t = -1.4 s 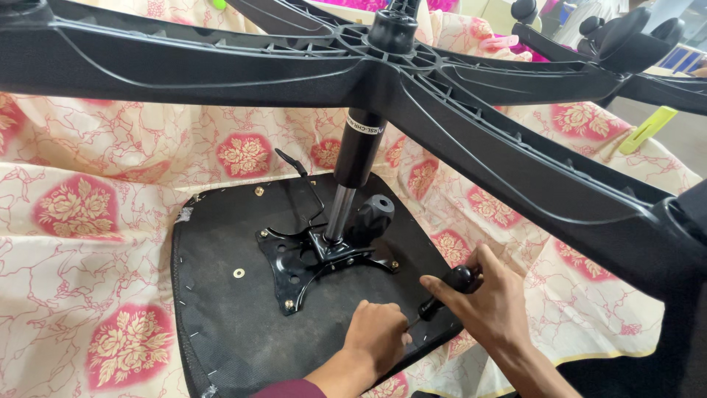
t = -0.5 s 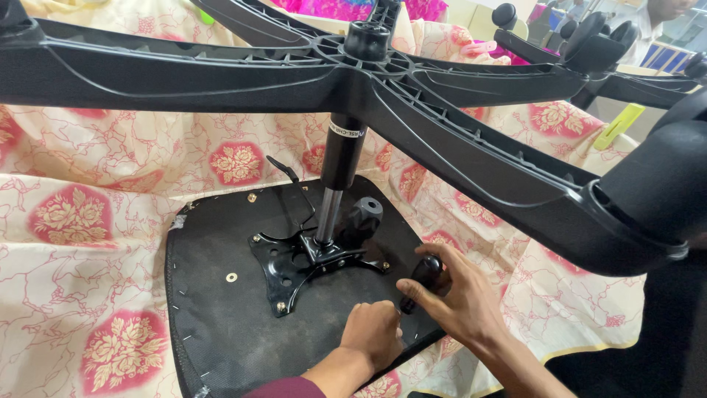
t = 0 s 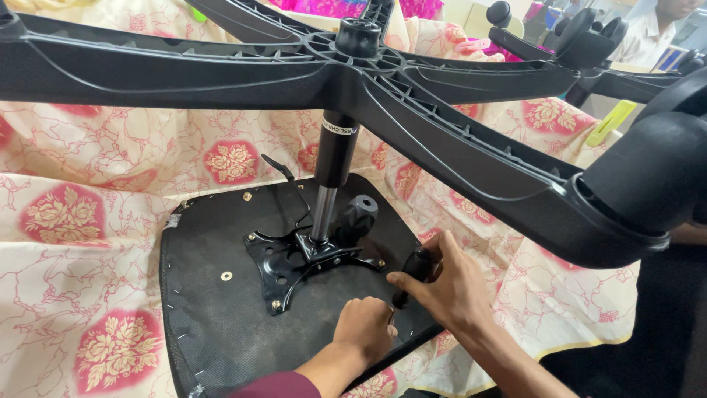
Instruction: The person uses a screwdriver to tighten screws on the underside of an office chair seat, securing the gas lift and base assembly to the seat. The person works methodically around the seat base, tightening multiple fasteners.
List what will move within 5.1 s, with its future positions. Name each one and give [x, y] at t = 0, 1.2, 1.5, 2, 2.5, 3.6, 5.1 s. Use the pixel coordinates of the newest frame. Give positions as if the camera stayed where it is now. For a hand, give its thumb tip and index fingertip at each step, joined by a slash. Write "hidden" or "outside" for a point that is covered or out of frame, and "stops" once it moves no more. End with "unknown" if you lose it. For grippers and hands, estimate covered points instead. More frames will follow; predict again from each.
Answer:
black-handled screwdriver: [407, 285] [411, 285] [403, 282] [407, 281] [409, 285] [419, 290] [425, 293]
right hand: [393, 280]/[428, 256] [399, 279]/[430, 251] [397, 290]/[405, 241] [395, 278]/[421, 243] [398, 285]/[424, 248] [425, 296]/[420, 254] [412, 286]/[452, 269]

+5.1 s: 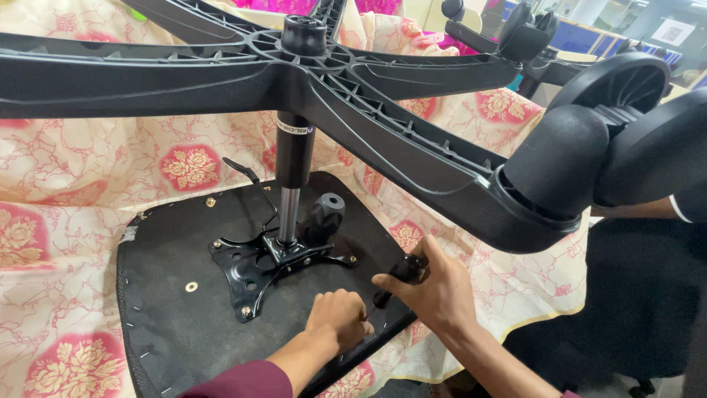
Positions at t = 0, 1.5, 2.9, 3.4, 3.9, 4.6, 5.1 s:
black-handled screwdriver: [390, 287] [385, 283] [383, 286] [373, 277] [374, 284] [358, 285] [375, 291]
left hand: [370, 330]/[361, 325] [357, 329]/[351, 332] [366, 325]/[358, 329] [363, 326]/[357, 329] [358, 327]/[353, 330] [357, 332]/[346, 337] [361, 327]/[358, 330]
right hand: [377, 281]/[415, 262] [388, 283]/[400, 250] [378, 286]/[388, 256] [368, 285]/[374, 233] [367, 284]/[383, 254] [348, 283]/[371, 250] [364, 287]/[390, 257]

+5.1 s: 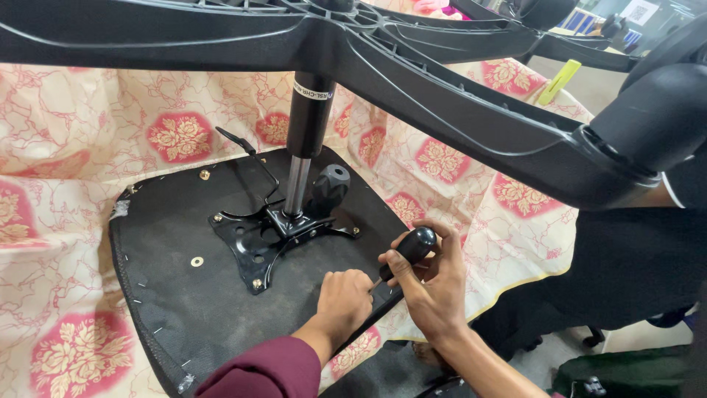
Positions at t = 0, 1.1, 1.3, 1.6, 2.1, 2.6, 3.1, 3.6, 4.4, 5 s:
black-handled screwdriver: [400, 258] [283, 228] [282, 228] [276, 229] [264, 228] [261, 226] [255, 226] [259, 218] stops
left hand: [369, 294]/[366, 298] [248, 288]/[250, 275] [248, 289]/[252, 278] [253, 287]/[253, 274] [264, 277]/[258, 276] [271, 279]/[254, 279] [262, 277]/[252, 279] stops
right hand: [390, 254]/[414, 226] [275, 223]/[289, 186] [273, 227]/[284, 188] [260, 226]/[279, 192] [253, 232]/[259, 187] [239, 227]/[259, 194] [247, 229]/[247, 189] [254, 221]/[259, 183] [246, 239]/[240, 200] [249, 231]/[243, 183]

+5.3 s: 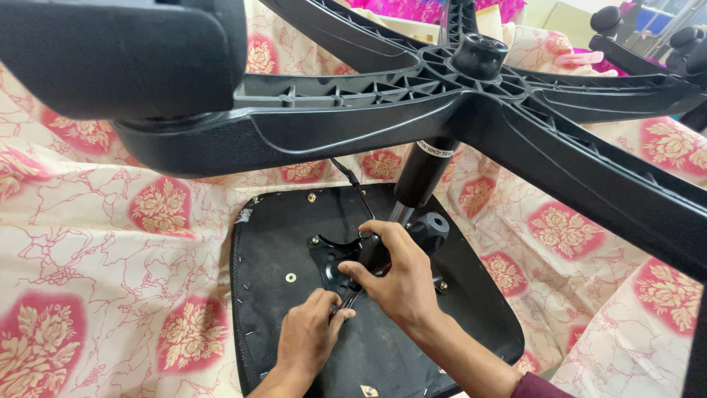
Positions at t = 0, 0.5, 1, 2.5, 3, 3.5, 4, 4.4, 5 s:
black-handled screwdriver: [365, 269] [365, 270] [363, 267] [363, 266] [364, 270] [363, 264] [360, 261] [353, 255] [361, 271]
left hand: [353, 313]/[337, 305] [347, 306]/[341, 307] [345, 305]/[337, 312] [344, 308]/[341, 305] [341, 309]/[337, 314] [346, 306]/[341, 313] [350, 304]/[340, 309] [336, 308]/[337, 309] [348, 305]/[337, 319]
right hand: [343, 269]/[365, 230] [351, 272]/[366, 230] [353, 268]/[366, 219] [348, 271]/[372, 227] [351, 274]/[364, 226] [357, 270]/[371, 222] [353, 264]/[367, 218] [363, 262]/[364, 213] [348, 277]/[365, 230]

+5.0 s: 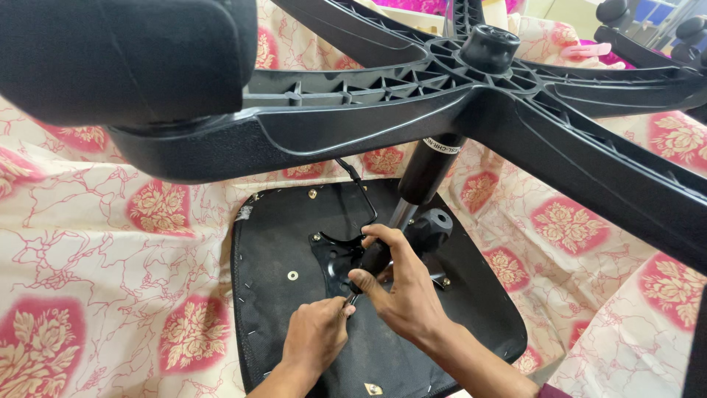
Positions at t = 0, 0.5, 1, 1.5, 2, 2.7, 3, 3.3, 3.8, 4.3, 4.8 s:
right hand: [352, 277]/[370, 230] [350, 278]/[374, 223] [361, 274]/[389, 233] [358, 278]/[359, 236] [353, 277]/[356, 224] [356, 277]/[373, 229] [370, 283]/[357, 241] [351, 287]/[348, 248] [351, 281]/[361, 246] [348, 277]/[366, 245] [350, 272]/[369, 239]

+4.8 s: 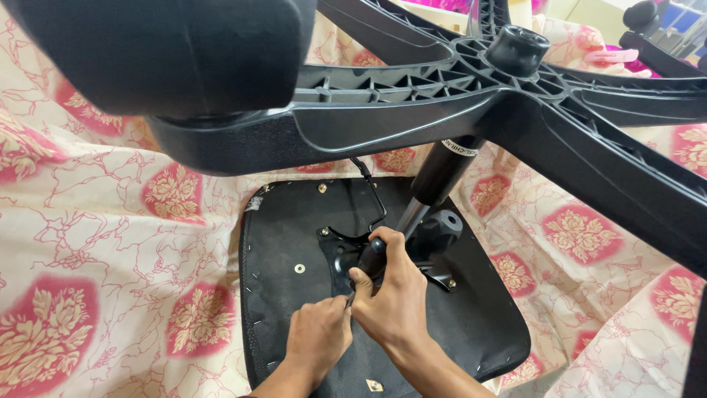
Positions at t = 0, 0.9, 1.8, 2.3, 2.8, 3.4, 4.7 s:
black-handled screwdriver: [366, 269] [404, 261] [467, 272] [495, 256] [513, 253] [495, 250] [497, 241]
left hand: [349, 309]/[343, 312] [346, 309]/[344, 309] [359, 314]/[357, 312] [395, 309]/[393, 302] [457, 285]/[452, 272] [455, 282]/[450, 292] [463, 277]/[455, 283]
right hand: [355, 269]/[376, 236] [400, 259]/[426, 229] [460, 264]/[491, 238] [493, 251]/[524, 226] [507, 249]/[535, 222] [475, 243]/[512, 217] [482, 237]/[509, 208]

